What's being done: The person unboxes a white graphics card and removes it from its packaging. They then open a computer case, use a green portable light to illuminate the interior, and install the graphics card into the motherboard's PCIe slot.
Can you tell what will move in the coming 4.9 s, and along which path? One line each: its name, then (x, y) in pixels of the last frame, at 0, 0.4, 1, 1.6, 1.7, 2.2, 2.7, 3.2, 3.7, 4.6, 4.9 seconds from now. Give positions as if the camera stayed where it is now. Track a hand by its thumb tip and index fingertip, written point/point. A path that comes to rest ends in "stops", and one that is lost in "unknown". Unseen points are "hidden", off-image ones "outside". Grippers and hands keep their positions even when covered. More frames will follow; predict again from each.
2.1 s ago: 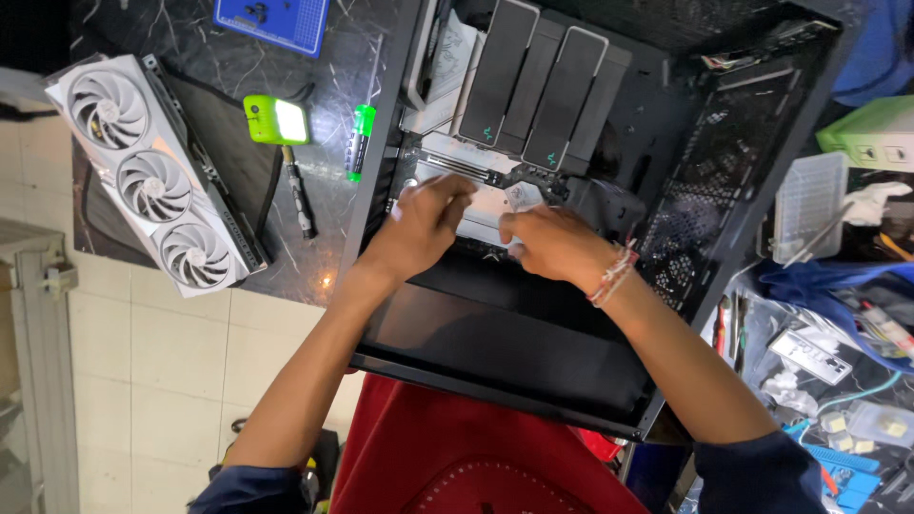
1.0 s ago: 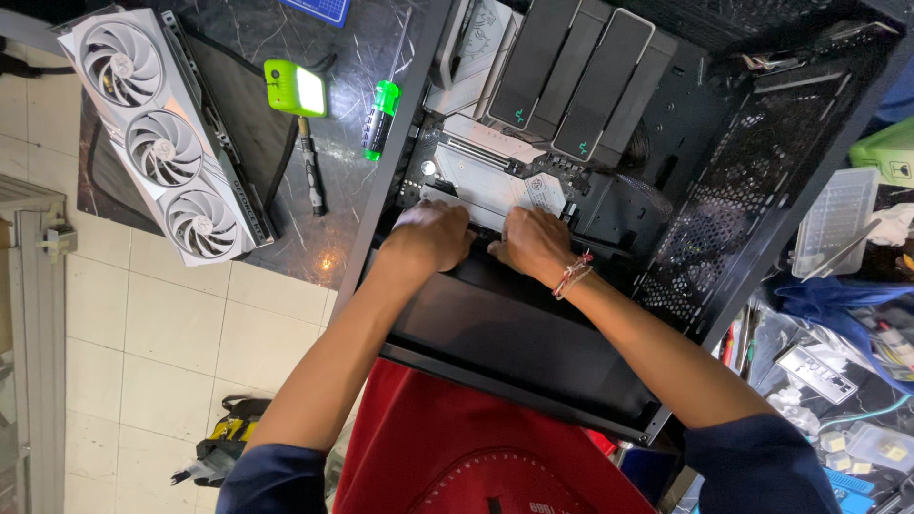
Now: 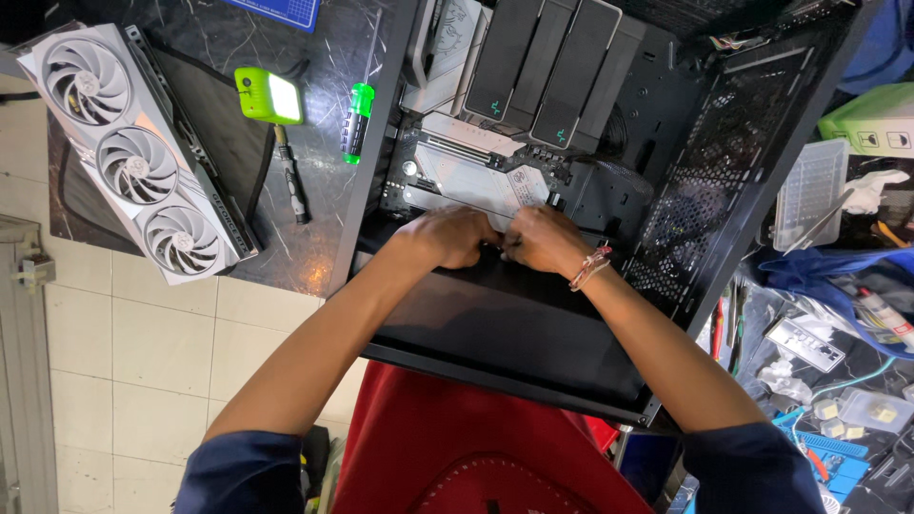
green portable work light: (269, 97) (269, 97) (269, 97) (269, 97) (269, 97) (269, 97) (269, 97) (269, 97) (269, 97) (274, 116) (465, 194)
left hand: (479, 248)/(486, 246) (485, 253)/(488, 248) (483, 255)/(481, 250) (481, 248)/(485, 241) (477, 248)/(479, 239) (479, 254)/(475, 244) (482, 251)/(475, 240) (480, 210)/(484, 185) (249, 152)/(263, 140) (273, 126)/(207, 22) (459, 261)/(423, 128)
right hand: (508, 248)/(513, 248) (517, 245)/(520, 244) (547, 219)/(547, 230) (564, 180)/(570, 174) (565, 183)/(572, 184) (560, 182)/(565, 187) (542, 198)/(547, 218) (494, 186)/(485, 204) (287, 157)/(277, 143) (261, 172)/(250, 85) (475, 240)/(495, 173)

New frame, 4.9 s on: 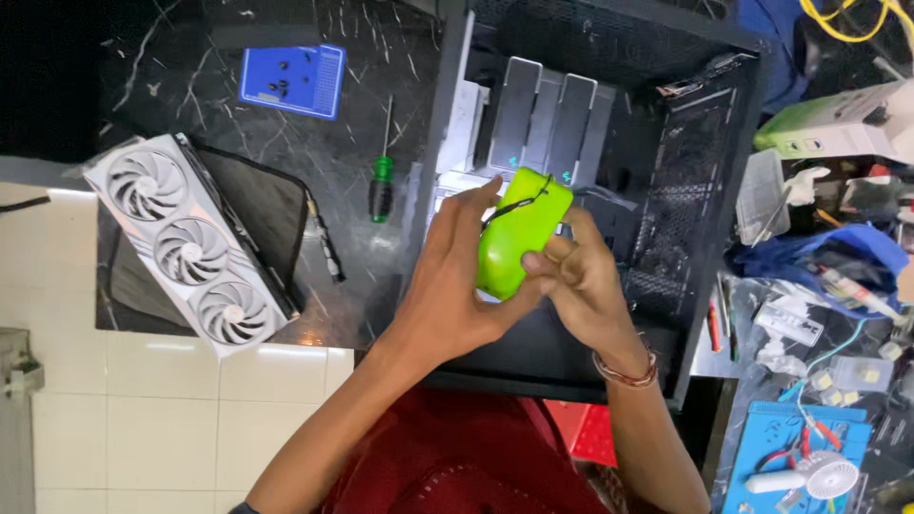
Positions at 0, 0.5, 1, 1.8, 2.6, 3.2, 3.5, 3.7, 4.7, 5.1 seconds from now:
left hand: (540, 278)/(501, 185) (515, 279)/(526, 204) (505, 269)/(506, 201) (499, 271)/(498, 202) (514, 277)/(522, 212) stops
right hand: (533, 265)/(539, 211) (549, 257)/(541, 251) (512, 281)/(511, 275) (499, 279)/(506, 275) (532, 273)/(522, 275) (546, 283)/(545, 281) (540, 284)/(542, 282) (540, 286)/(542, 279) (592, 235)/(568, 201) (583, 246)/(573, 233)

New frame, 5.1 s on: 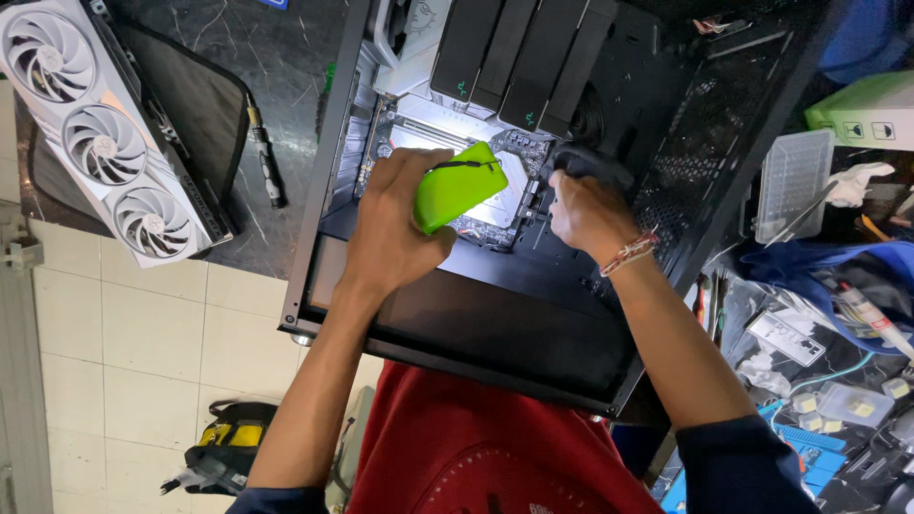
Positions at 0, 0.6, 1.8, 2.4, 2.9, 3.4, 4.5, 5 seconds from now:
green portable work light: (460, 187) (461, 188) (400, 193) (429, 195) (419, 217) (407, 222) (407, 189) (408, 191)
left hand: (433, 232)/(456, 154) (434, 232)/(456, 153) (399, 227)/(370, 174) (449, 222)/(384, 162) (466, 248)/(405, 196) (460, 252)/(384, 197) (455, 226)/(382, 163) (457, 226)/(385, 167)
right hand: (557, 211)/(553, 194) (546, 212)/(546, 210) (514, 202)/(499, 187) (506, 171)/(481, 164) (525, 187)/(506, 187) (505, 211)/(491, 205) (459, 203)/(452, 185) (454, 213)/(451, 202)

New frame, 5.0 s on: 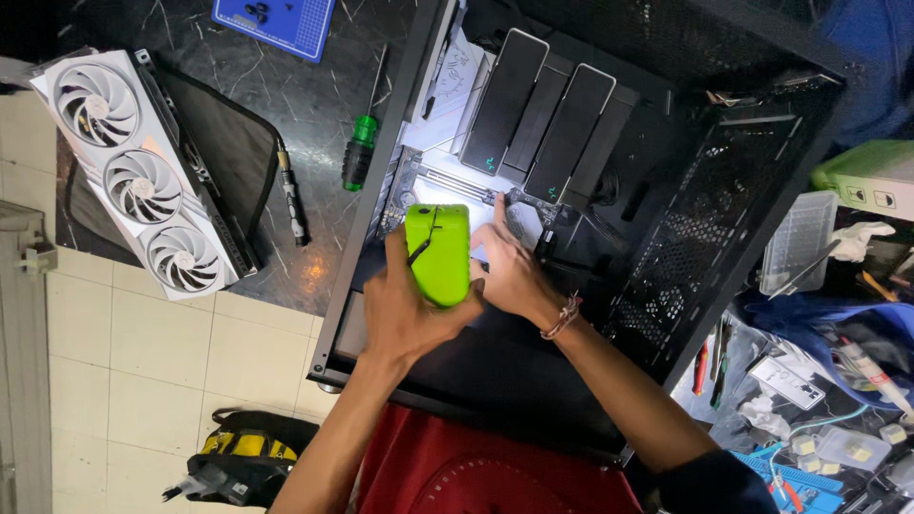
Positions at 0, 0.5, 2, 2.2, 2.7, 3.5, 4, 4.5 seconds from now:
green portable work light: (438, 253) (439, 253) (286, 241) (354, 270) (403, 305) (413, 305) (528, 181) (516, 167)
left hand: (484, 288)/(417, 228) (485, 289)/(419, 228) (261, 320)/(222, 218) (301, 343)/(295, 246) (366, 360)/(354, 294) (386, 356)/(367, 302) (463, 197)/(515, 144) (451, 177)/(504, 132)
right hand: (476, 263)/(474, 252) (489, 266)/(480, 243) (256, 251)/(269, 177) (347, 287)/(375, 227) (399, 317)/(414, 259) (406, 313)/(419, 256) (506, 223)/(570, 172) (495, 221)/(556, 160)

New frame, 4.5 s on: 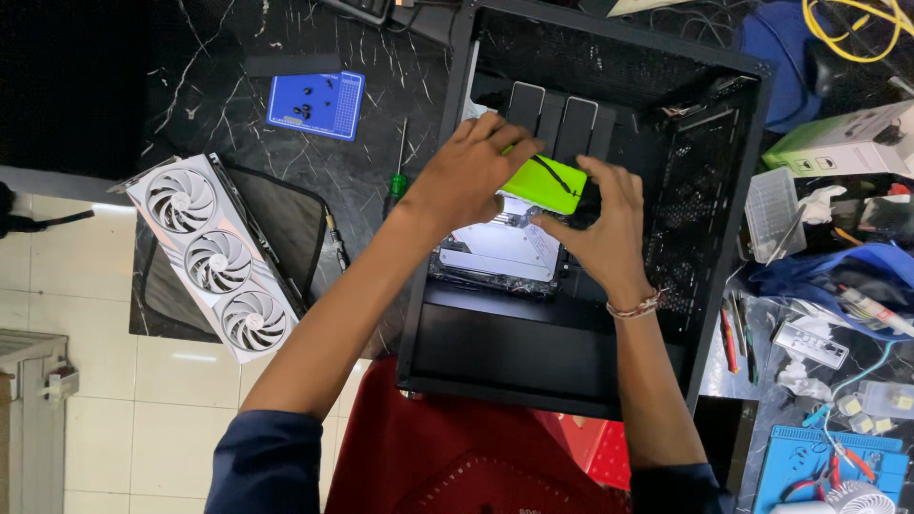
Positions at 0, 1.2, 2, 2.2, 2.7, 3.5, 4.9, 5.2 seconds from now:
white triple-fan graphics card: (220, 260) (220, 260) (220, 260) (220, 260) (220, 258) (161, 253) (658, 312) (639, 304)
left hand: (493, 196)/(531, 152) (460, 250)/(455, 252) (213, 256)/(207, 243) (168, 177)/(154, 165) (170, 147)/(174, 163) (102, 133)/(99, 136) (488, 257)/(474, 264) (479, 285)/(474, 223)
right hand: (538, 220)/(578, 162) (479, 234)/(481, 225) (253, 275)/(259, 272) (301, 291)/(320, 286) (306, 297)/(316, 304) (264, 305)/(257, 292) (821, 320)/(823, 269) (737, 340)/(822, 273)

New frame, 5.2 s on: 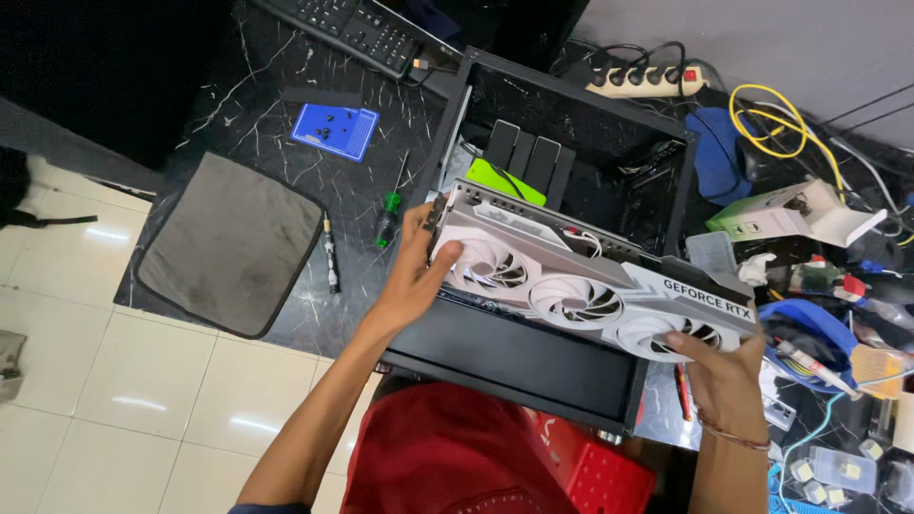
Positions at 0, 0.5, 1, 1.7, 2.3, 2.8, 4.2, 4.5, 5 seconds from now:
white triple-fan graphics card: (586, 283) (572, 282) (563, 282) (559, 275) (538, 279) (531, 279) (519, 277) (518, 272) (513, 270)
left hand: (453, 245)/(456, 203) (463, 273)/(450, 222) (446, 278)/(459, 213) (434, 275)/(450, 223) (437, 270)/(454, 222) (430, 265)/(449, 223) (431, 247)/(445, 229) (439, 232)/(452, 223) (438, 229)/(447, 223)
right hand: (674, 341)/(741, 288) (658, 350)/(696, 306) (643, 358)/(687, 306) (641, 341)/(654, 279) (617, 345)/(627, 289) (611, 341)/(612, 287) (596, 337)/(600, 305) (590, 332)/(596, 303) (590, 332)/(581, 288)

